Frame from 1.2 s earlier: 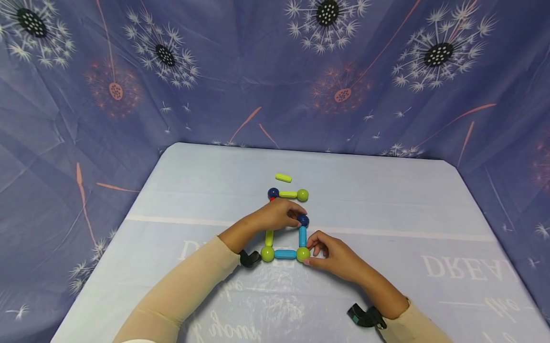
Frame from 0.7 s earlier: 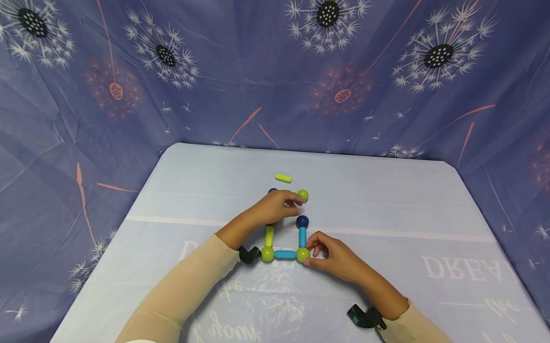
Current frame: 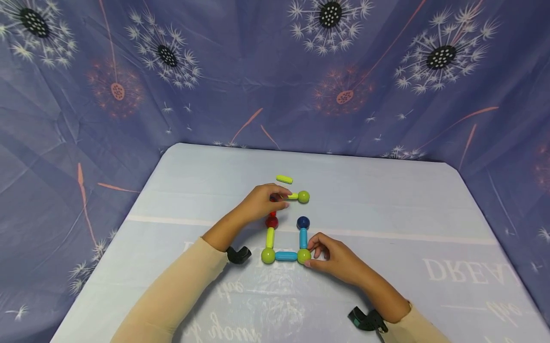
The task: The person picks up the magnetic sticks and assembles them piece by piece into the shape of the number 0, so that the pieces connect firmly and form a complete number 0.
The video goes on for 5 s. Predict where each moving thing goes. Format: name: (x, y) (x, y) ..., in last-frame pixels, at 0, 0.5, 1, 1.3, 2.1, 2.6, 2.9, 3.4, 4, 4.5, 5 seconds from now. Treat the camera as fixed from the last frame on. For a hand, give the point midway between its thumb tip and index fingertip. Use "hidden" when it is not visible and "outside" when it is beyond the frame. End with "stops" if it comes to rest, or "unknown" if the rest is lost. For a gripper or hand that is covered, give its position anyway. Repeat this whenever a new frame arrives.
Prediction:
yellow-green magnetic stick: (284, 179) (284, 179) (284, 179) (284, 179) (284, 179) (284, 179) (285, 179) (285, 179) (293, 174) (301, 180) (305, 192)
left hand: (290, 201) (278, 214) (276, 224) stops
right hand: (306, 259) (310, 248) (312, 214) (310, 198) (297, 178) (291, 179) (291, 179) (291, 181) (298, 177) (306, 179) (306, 186)

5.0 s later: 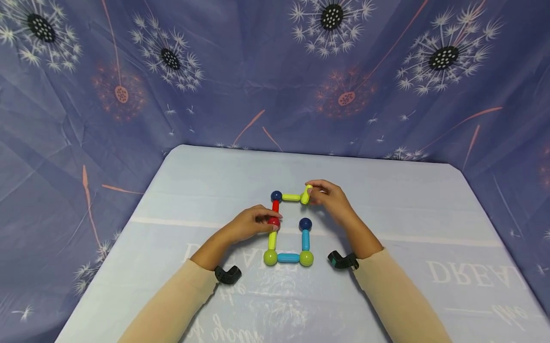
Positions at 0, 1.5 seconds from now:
yellow-green magnetic stick: (307, 193) (306, 210)

